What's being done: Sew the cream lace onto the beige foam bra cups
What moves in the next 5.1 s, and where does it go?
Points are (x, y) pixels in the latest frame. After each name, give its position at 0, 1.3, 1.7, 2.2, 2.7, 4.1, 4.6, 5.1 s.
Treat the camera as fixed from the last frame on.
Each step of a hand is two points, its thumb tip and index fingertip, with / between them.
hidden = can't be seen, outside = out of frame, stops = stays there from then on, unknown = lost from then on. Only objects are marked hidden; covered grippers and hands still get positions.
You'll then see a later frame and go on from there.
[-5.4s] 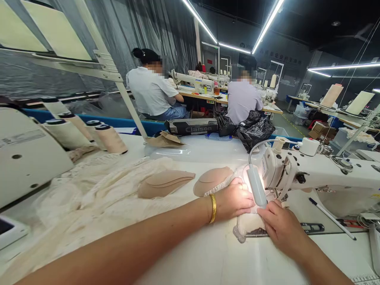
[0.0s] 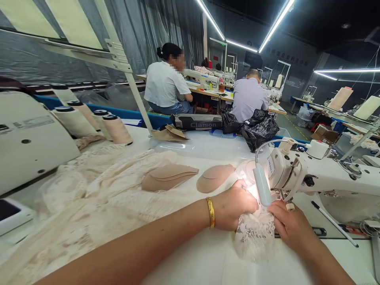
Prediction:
beige foam bra cup with cream lace: (256, 215) (254, 209) (261, 214) (258, 209) (257, 207) (253, 196) (254, 203) (253, 202)
left hand: (236, 217)/(242, 218) (248, 237)/(246, 218) (240, 237)/(243, 229) (241, 210)/(248, 219) (239, 207)/(246, 215) (245, 210)/(253, 215) (251, 222)/(247, 222) (252, 223)/(246, 225)
right hand: (279, 214)/(268, 213) (268, 221)/(261, 220) (281, 220)/(278, 227) (269, 216)/(261, 209) (271, 214)/(263, 208) (277, 208)/(273, 207) (271, 221)/(263, 225) (270, 222)/(262, 225)

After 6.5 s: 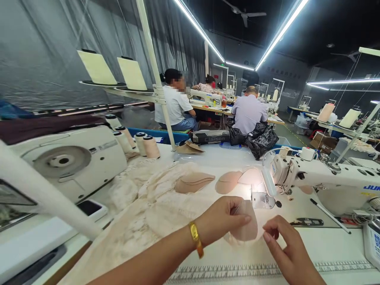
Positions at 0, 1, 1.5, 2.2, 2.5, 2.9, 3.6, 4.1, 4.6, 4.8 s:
beige foam bra cup with cream lace: (244, 222) (243, 278) (244, 273) outside outside outside outside outside outside outside
left hand: (251, 219)/(245, 221) (244, 261)/(237, 284) (238, 263)/(242, 275) outside outside outside outside outside outside/(265, 275) outside/(264, 278)
right hand: (268, 235)/(266, 237) (264, 259)/(262, 267) (277, 243)/(274, 256) outside outside outside outside outside/(278, 267) (283, 246)/(280, 241) (276, 277)/outside

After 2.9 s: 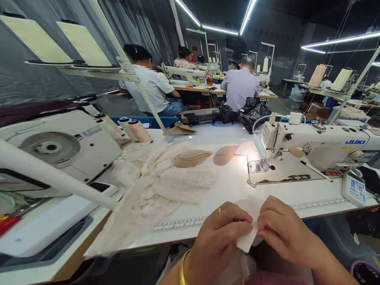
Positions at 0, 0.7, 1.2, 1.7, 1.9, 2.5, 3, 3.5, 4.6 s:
beige foam bra cup with cream lace: (249, 223) (251, 227) (246, 228) (243, 229) (245, 226) (246, 228) (244, 226) (246, 225) (246, 235)
left hand: (242, 226)/(254, 235) (240, 227)/(254, 238) (237, 231)/(249, 238) (252, 219)/(257, 212) (254, 218)/(257, 215) (254, 215)/(259, 216) (255, 217)/(257, 216) (253, 216)/(258, 211) (244, 248)/(261, 243)
right hand: (259, 229)/(261, 236) (260, 231)/(270, 237) (266, 228)/(268, 207) (272, 194)/(270, 192) (266, 212)/(265, 218) (265, 203)/(267, 216) (260, 209)/(261, 222) (260, 218)/(253, 195) (261, 230)/(264, 237)

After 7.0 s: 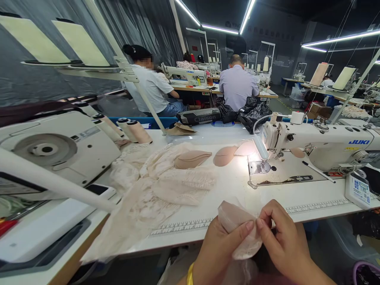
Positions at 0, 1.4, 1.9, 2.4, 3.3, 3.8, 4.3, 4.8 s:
beige foam bra cup with cream lace: (240, 230) (240, 226) (245, 223) (246, 240) (248, 251) (248, 255) (250, 253) (251, 249)
left hand: (256, 222)/(254, 220) (256, 219)/(251, 216) (246, 210)/(247, 198) (253, 235)/(257, 232) (254, 247)/(261, 250) (254, 248)/(262, 252) (251, 243)/(259, 251) (250, 236)/(259, 244)
right hand: (262, 217)/(265, 228) (265, 210)/(264, 221) (275, 199)/(267, 195) (286, 256)/(277, 229) (271, 235)/(269, 249) (270, 223)/(278, 231) (267, 230)/(267, 223) (276, 204)/(277, 210)

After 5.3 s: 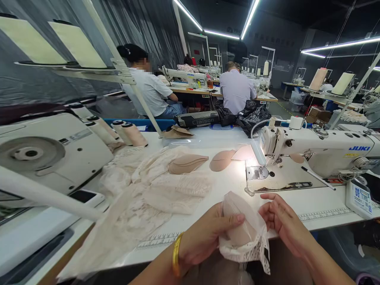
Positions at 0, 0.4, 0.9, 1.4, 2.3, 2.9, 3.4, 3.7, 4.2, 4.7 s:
beige foam bra cup with cream lace: (243, 228) (246, 213) (256, 199) (258, 179) stops
left hand: (249, 217)/(257, 214) (249, 202)/(256, 201) (246, 220)/(244, 215) (244, 186)/(251, 182) (241, 183)/(249, 184) stops
right hand: (268, 208)/(260, 201) (268, 207)/(260, 202) (267, 186)/(262, 192) (276, 175)/(263, 171) (272, 179)/(261, 178) (274, 180)/(260, 176) (276, 179)/(264, 176) (276, 175)/(266, 171) stops

